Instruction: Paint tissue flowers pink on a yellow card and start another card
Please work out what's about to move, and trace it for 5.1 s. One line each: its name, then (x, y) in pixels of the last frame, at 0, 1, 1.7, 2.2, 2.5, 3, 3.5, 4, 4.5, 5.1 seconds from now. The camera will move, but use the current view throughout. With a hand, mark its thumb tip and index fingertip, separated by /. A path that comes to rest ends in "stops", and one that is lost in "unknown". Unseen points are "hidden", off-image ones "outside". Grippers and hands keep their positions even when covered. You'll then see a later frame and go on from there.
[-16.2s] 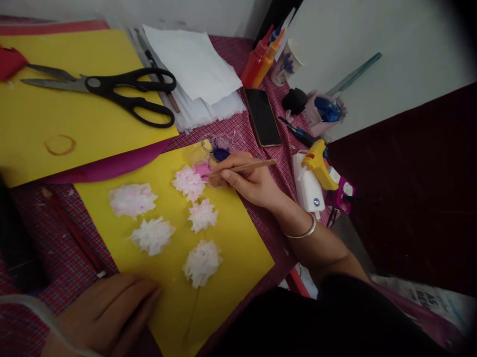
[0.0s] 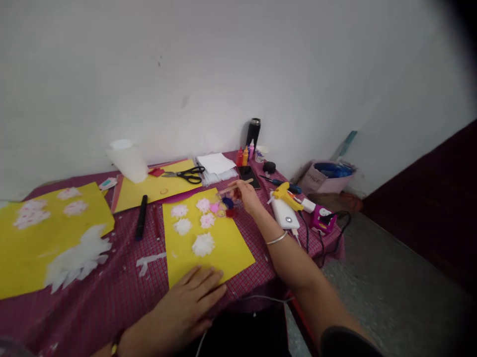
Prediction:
wooden paint stick: (236, 187) (231, 193) (200, 213) (235, 189) (239, 187) hidden hidden hidden (201, 197) (178, 198)
clear plastic paint palette: (226, 203) (226, 203) (226, 203) (226, 203) (226, 203) (227, 207) (212, 192) (186, 209) (153, 221) (147, 231)
left hand: (206, 313)/(229, 291) (203, 309)/(225, 301) stops
right hand: (236, 180)/(230, 187) (226, 193)/(226, 196) (197, 212)/(195, 215) (234, 190)/(231, 191) (239, 189)/(236, 188) (235, 193)/(230, 194) (232, 193)/(233, 190) (208, 208)/(213, 205) (195, 206)/(196, 204) (179, 188)/(184, 197)

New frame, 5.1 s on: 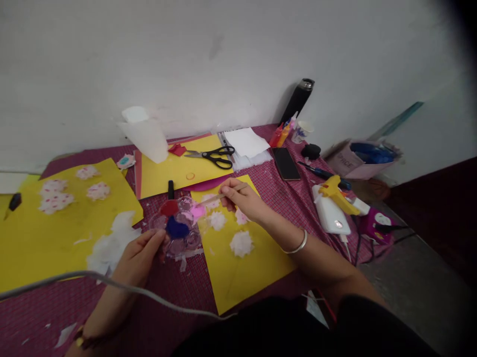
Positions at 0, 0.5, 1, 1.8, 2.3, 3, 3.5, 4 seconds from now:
wooden paint stick: (218, 196) (215, 201) (226, 205) (221, 204) (228, 203) (220, 203) (232, 195) (234, 196)
right hand: (221, 186)/(224, 193) (220, 194)/(221, 200) (223, 200)/(227, 207) (225, 196)/(220, 203) (227, 194)/(228, 202) (225, 197)/(223, 202) (234, 187)/(232, 194) (234, 188)/(232, 195)

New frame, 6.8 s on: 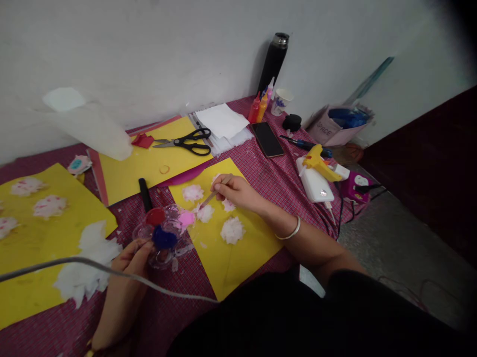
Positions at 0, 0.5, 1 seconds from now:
wooden paint stick: (213, 193) (207, 206) (222, 189)
right hand: (212, 186)/(215, 193) (206, 202)/(208, 210) (218, 182)/(219, 189)

